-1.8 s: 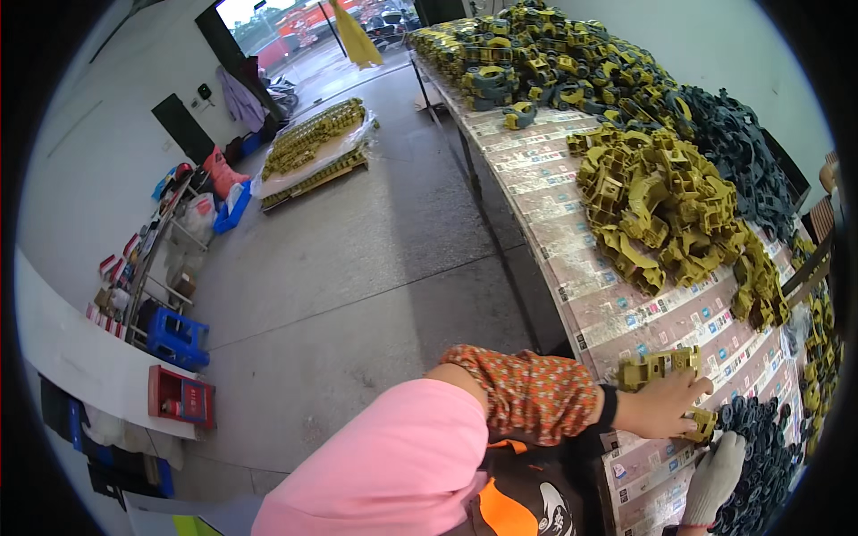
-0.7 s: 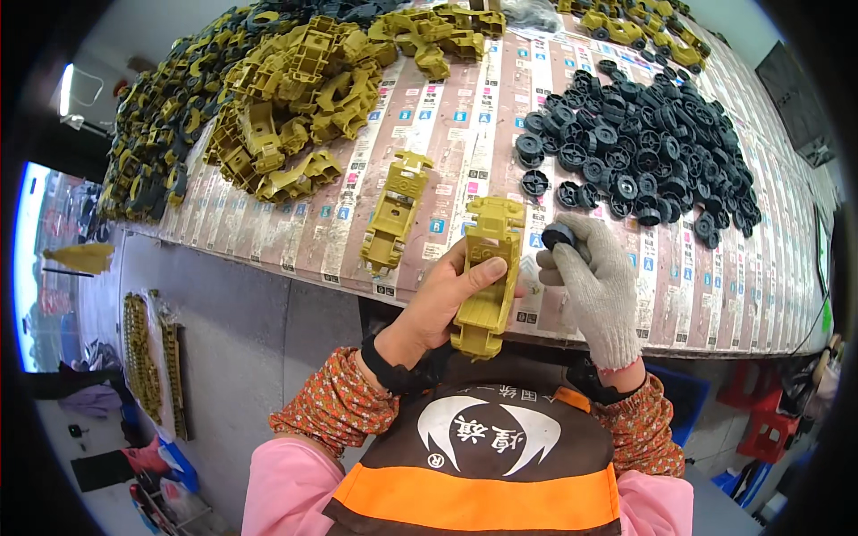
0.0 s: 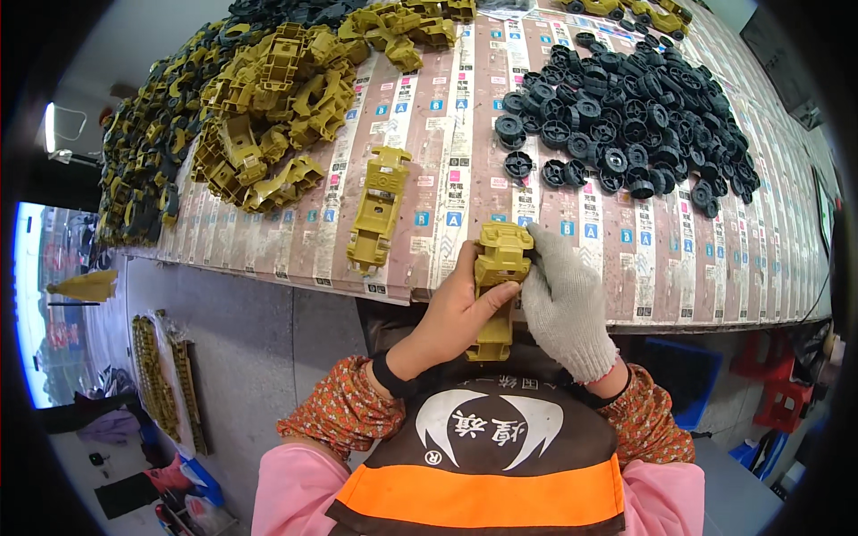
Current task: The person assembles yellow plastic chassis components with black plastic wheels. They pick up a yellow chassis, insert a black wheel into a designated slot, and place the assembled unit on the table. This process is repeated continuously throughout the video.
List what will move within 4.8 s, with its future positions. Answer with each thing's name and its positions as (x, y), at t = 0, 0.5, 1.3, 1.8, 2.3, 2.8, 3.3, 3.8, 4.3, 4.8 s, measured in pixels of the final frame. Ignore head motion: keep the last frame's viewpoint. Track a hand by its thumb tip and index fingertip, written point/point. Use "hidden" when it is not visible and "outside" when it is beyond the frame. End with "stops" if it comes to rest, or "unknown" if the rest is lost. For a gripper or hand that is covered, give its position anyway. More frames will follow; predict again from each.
yellow plastic chassis: (497, 288) (521, 299) (483, 244) (490, 253) (481, 261) (537, 310) (552, 379) (493, 311) (497, 265) (483, 246)
black plastic wheel: hidden hidden (483, 181) (502, 193) (508, 192) (572, 246) hidden hidden hidden hidden
black plastic wheel: hidden hidden (539, 271) (536, 286) (544, 333) hidden hidden hidden hidden hidden
left hand: (514, 285)/(497, 243) (543, 299)/(533, 249) (500, 231)/(489, 213) (520, 257)/(494, 216) (498, 264)/(483, 222) (547, 320)/(549, 276) (537, 357)/(547, 313) (419, 236)/(476, 235) (486, 255)/(492, 209) (492, 241)/(491, 212)
right hand: (535, 266)/(531, 230) (590, 251)/(582, 232) (544, 282)/(544, 259) (545, 305)/(543, 278) (553, 331)/(558, 304) (560, 367)/(577, 337) (631, 352)/(675, 309) (565, 355)/(561, 311) (541, 312)/(536, 286) (669, 186)/(674, 169)

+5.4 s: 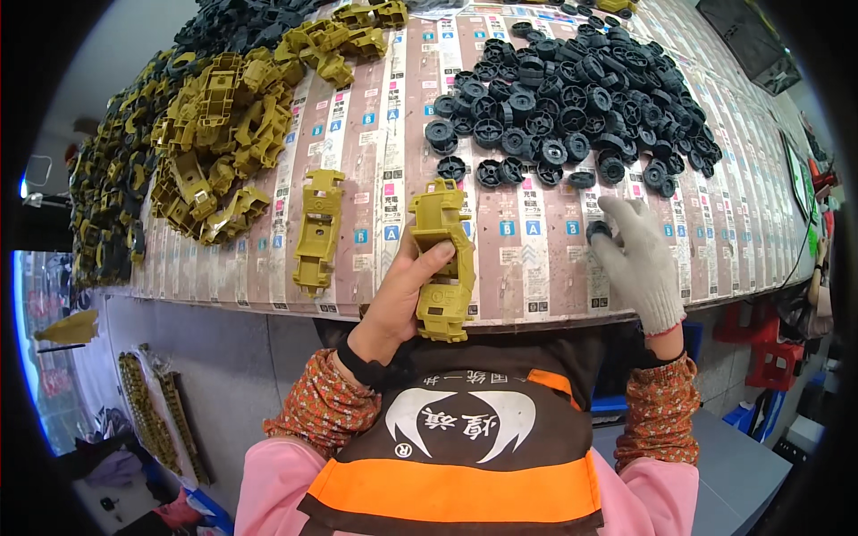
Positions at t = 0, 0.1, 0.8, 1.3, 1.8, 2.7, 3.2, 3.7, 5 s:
yellow plastic chassis: (442, 261) (446, 266) (462, 282) (470, 282) (482, 292) (432, 236) (431, 234) (473, 232) outside
black plastic wheel: hidden hidden (438, 245) (446, 248) (461, 259) (418, 224) (392, 204) (445, 185) hidden
black plastic wheel: (598, 233) (596, 234) (501, 246) (503, 255) (517, 270) (446, 184) (440, 186) hidden hidden
black plastic wheel: (581, 178) (581, 178) (581, 178) (581, 178) (581, 178) (492, 266) (477, 278) hidden hidden
left hand: (442, 242)/(447, 222) (445, 238)/(449, 221) (477, 271)/(446, 217) (493, 288)/(450, 214) (500, 299)/(468, 223) (446, 228)/(439, 207) (451, 232)/(427, 209) (490, 247)/(452, 198) (324, 207)/(323, 182)
right hand: (607, 230)/(605, 208) (600, 240)/(596, 217) (515, 249)/(503, 224) (509, 268)/(508, 234) (522, 282)/(510, 245) (505, 274)/(502, 256) (497, 302)/(488, 271) (507, 297)/(495, 278) outside

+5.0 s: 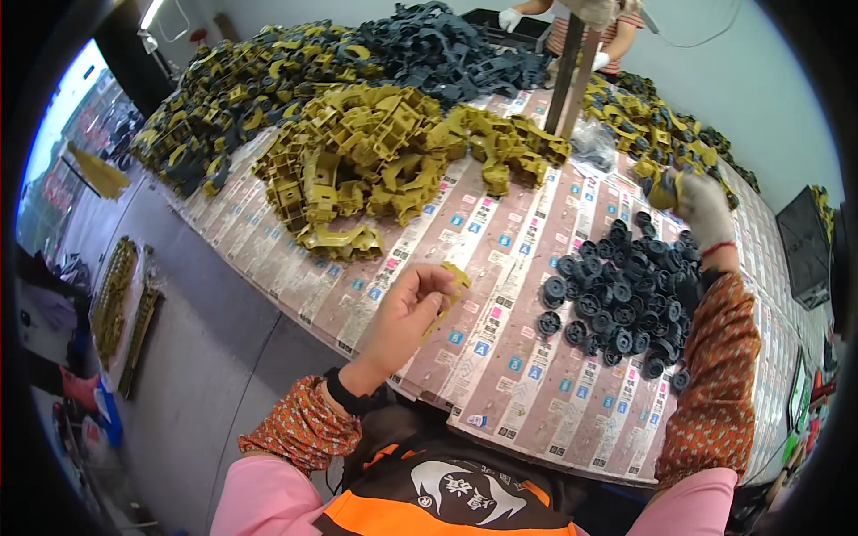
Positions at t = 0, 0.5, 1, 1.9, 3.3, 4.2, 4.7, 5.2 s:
yellow plastic chassis: (440, 295) (441, 307) (477, 347) (478, 399) (493, 396) (499, 394) (500, 392) (515, 399)
black plastic wheel: hidden hidden hidden hidden (648, 355) (517, 423) (518, 422) (529, 421)
left hand: (435, 298)/(445, 278) (443, 339)/(450, 277) (472, 312)/(491, 313) (493, 367)/(493, 346) (510, 370)/(508, 339) (510, 364)/(509, 341) (511, 365)/(504, 334) (528, 397)/(510, 329)
right hand: (674, 177)/(672, 172) (612, 290)/(607, 264) (618, 342)/(617, 332) (535, 362)/(535, 348) (650, 358)/(660, 357) (528, 432)/(519, 405) (526, 433)/(519, 407) (513, 448)/(518, 410)

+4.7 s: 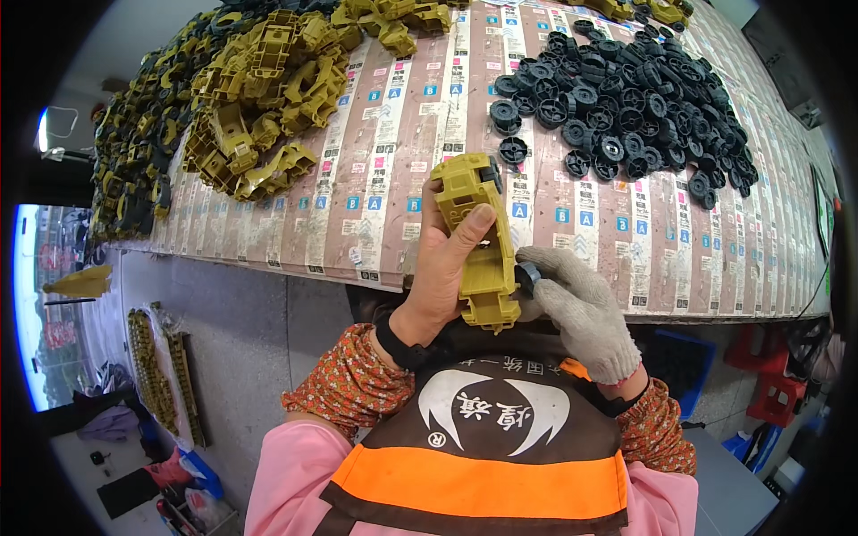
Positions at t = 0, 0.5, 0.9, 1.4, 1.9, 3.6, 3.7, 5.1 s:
yellow plastic chassis: (479, 241) (490, 240) (513, 245) (516, 219) (447, 228) (441, 291) (444, 290) (473, 250)
black plastic wheel: (493, 176) (517, 195) (496, 212) (475, 230) hidden hidden hidden hidden
black plastic wheel: (527, 277) (540, 273) (551, 269) (564, 265) hidden (408, 255) (413, 255) hidden
black plastic wheel: hidden hidden hidden hidden hidden (464, 239) (468, 239) (494, 203)
left hand: (486, 206)/(471, 178) (519, 239)/(463, 163) (541, 248)/(511, 165) (457, 219)/(483, 182) (449, 209)/(441, 183) (454, 276)/(419, 220) (459, 275)/(420, 218) (488, 226)/(468, 190)
right hand: (540, 289)/(524, 260) (533, 312)/(523, 264) (574, 260)/(565, 223) (574, 223)/(559, 223) (516, 145)/(533, 143) (481, 258)/(471, 226) (484, 258)/(475, 225) (593, 169)/(578, 150)

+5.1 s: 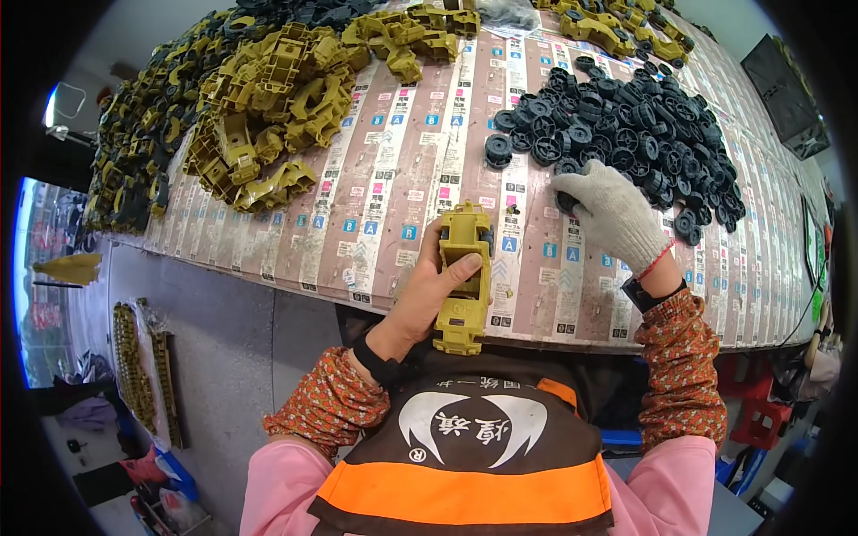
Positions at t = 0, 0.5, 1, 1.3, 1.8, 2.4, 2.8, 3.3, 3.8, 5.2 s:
yellow plastic chassis: (463, 279) (461, 285) (398, 258) (417, 272) (422, 282) (418, 278) (416, 269) (413, 259) (431, 272) (439, 269)
black plastic wheel: (485, 234) (484, 245) (414, 215) hidden hidden hidden hidden (430, 223) (447, 220) (450, 216)
black plastic wheel: (567, 200) (557, 229) (545, 34) outside (525, 10) hidden hidden hidden hidden hidden
black plastic wheel: hidden hidden hidden hidden hidden hidden hidden (540, 198) (544, 211) (499, 305)
left hand: (478, 256)/(461, 220) (473, 266)/(457, 223) (402, 237)/(391, 211) (429, 272)/(402, 218) (435, 292)/(413, 236) (433, 287)/(407, 228) (430, 278)/(402, 215) (423, 248)/(397, 201) (432, 247)/(431, 221) (437, 241)/(437, 225)
right hand: (582, 205)/(568, 186) (563, 230)/(561, 215) (540, 36)/(548, 36) outside (522, 4)/(532, 4) (522, 20)/(505, 13) (558, 32)/(550, 26) (550, 181)/(520, 159) (556, 213)/(548, 198) (501, 315)/(497, 287)

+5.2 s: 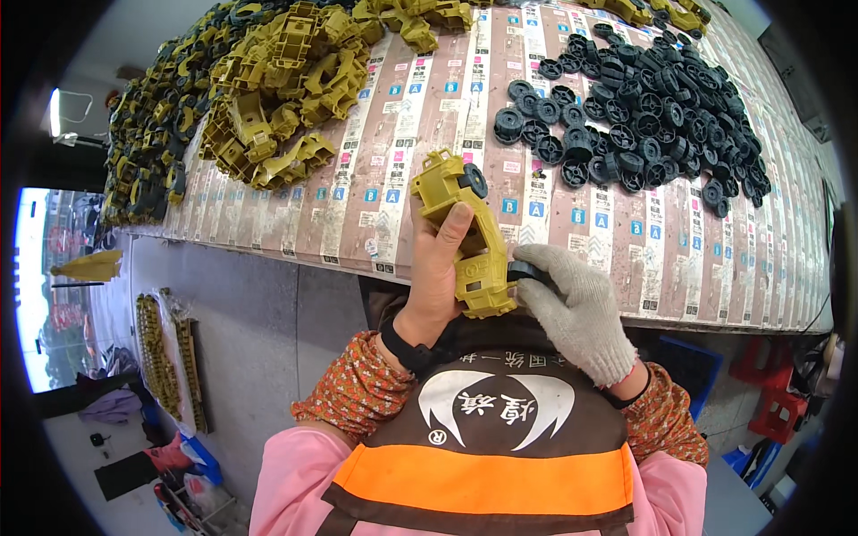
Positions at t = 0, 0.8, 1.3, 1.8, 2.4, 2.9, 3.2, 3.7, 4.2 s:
yellow plastic chassis: (464, 236) (478, 233) (485, 181) outside hidden hidden hidden hidden hidden
yellow plastic chassis: hidden hidden hidden hidden (356, 83) (430, 143) (469, 190) (487, 204) (470, 241)
black plastic wheel: hidden (446, 212) (439, 160) hidden hidden hidden hidden hidden hidden
black plastic wheel: (473, 181) (493, 196) hidden hidden hidden hidden hidden hidden hidden
black plastic wheel: hidden hidden hidden hidden hidden hidden hidden (569, 167) (528, 200)
left hand: (460, 205)/(460, 191) (499, 221)/(434, 165) (445, 178)/(439, 156) (322, 178)/(322, 162) (373, 102)/(341, 93) (430, 204)/(406, 168) (459, 200)/(430, 173) (484, 210)/(479, 183) (478, 220)/(491, 206)
right hand: (529, 283)/(524, 254) (532, 301)/(519, 264) (511, 244)/(520, 208) outside (561, 89)/(552, 72) (555, 114)/(563, 99) (556, 117)/(561, 97) (575, 181)/(567, 148) (538, 213)/(525, 178)

